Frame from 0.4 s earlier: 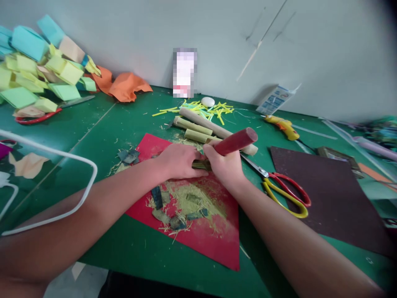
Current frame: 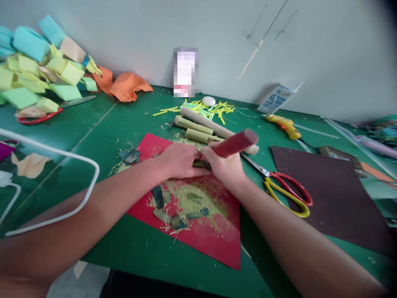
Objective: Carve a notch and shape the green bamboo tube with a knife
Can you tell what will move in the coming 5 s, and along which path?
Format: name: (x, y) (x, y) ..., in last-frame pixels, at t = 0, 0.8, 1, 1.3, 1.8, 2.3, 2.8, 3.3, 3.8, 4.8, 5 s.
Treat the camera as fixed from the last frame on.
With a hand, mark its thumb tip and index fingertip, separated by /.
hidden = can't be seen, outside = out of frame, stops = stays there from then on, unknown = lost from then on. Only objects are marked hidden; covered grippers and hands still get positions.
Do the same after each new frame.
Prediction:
carving knife with red wooden handle: (229, 147) (227, 144) (228, 142) (230, 142) (227, 142) (229, 143) (234, 143) (229, 143) (244, 146) (233, 149) (232, 149)
right hand: (205, 151)/(212, 160) (204, 148)/(210, 156) (206, 151)/(214, 157) (207, 147)/(212, 154) (205, 152)/(213, 159) (207, 147)/(211, 155) (208, 150)/(215, 158) (206, 147)/(212, 155) (224, 132)/(210, 145) (212, 144)/(212, 152) (213, 141)/(212, 151)

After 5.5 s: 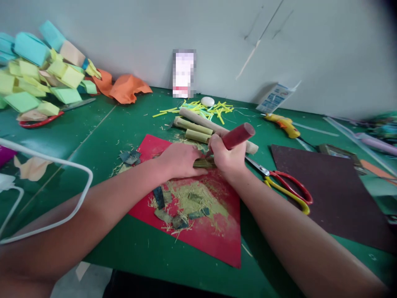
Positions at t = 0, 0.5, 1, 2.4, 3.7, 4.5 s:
carving knife with red wooden handle: (231, 140) (238, 139) (233, 143) (263, 140) stops
green bamboo tube: (199, 164) (200, 161) (201, 162) (209, 161) stops
left hand: (210, 172)/(201, 164) (210, 170)/(198, 165) (209, 170)/(197, 164) (204, 165)/(201, 159) (206, 160)/(203, 161) (203, 156)/(200, 161)
right hand: (212, 138)/(214, 149) (217, 140)/(217, 152) (214, 138)/(214, 149) (247, 128)/(238, 141) stops

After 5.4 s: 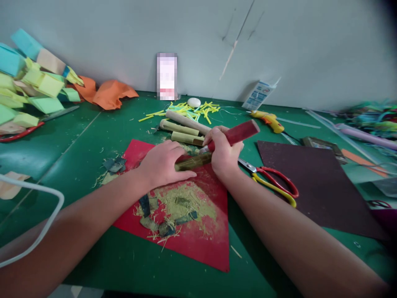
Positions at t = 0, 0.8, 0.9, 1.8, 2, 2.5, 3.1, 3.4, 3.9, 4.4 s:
carving knife with red wooden handle: (231, 137) (222, 141) (221, 141) (210, 148) (212, 147) (212, 143) (223, 140) stops
green bamboo tube: (192, 162) (187, 164) (187, 164) (184, 165) (185, 165) (185, 163) (187, 156) (186, 156) (188, 156) (190, 156)
left hand: (195, 173)/(185, 158) (191, 173)/(187, 161) (191, 173)/(186, 161) (190, 174)/(184, 163) (189, 174)/(184, 162) (189, 170)/(184, 161) (181, 161)/(179, 152) (186, 162)/(181, 153) (183, 153)/(184, 151) (185, 158)/(181, 160)
right hand: (213, 130)/(210, 143) (203, 137)/(203, 148) (203, 137)/(202, 147) (192, 144)/(195, 152) (191, 144)/(195, 152) (190, 145)/(194, 154) (199, 139)/(201, 150) (196, 140)/(199, 149) stops

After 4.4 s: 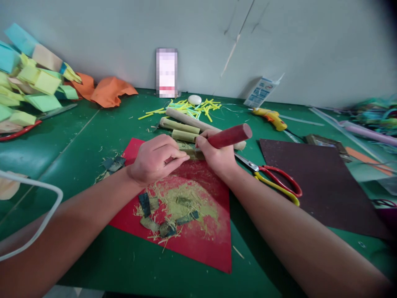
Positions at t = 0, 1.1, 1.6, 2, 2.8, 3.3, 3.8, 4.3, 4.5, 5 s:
carving knife with red wooden handle: (223, 139) (224, 137) (214, 133) (212, 132) (209, 140) (214, 133) (212, 135) (215, 134) (213, 133) (219, 135)
left hand: (186, 157)/(182, 158) (187, 160)/(185, 151) (186, 160)/(185, 150) (187, 162)/(186, 154) (189, 162)/(187, 158) stops

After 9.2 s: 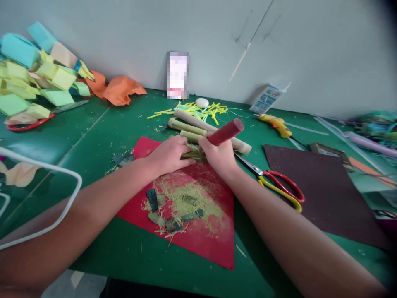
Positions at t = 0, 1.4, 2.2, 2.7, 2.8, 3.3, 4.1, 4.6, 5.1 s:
carving knife with red wooden handle: (220, 136) (223, 135) (222, 138) (220, 138) (225, 136) (218, 137) (242, 134) (229, 137) (223, 138)
right hand: (202, 140)/(207, 147) (203, 140)/(206, 148) (202, 140)/(207, 149) (200, 144)/(205, 151) (204, 142)/(208, 150) (200, 141)/(206, 147) (214, 135)/(214, 144) (206, 141)/(210, 149) (202, 144)/(209, 151)

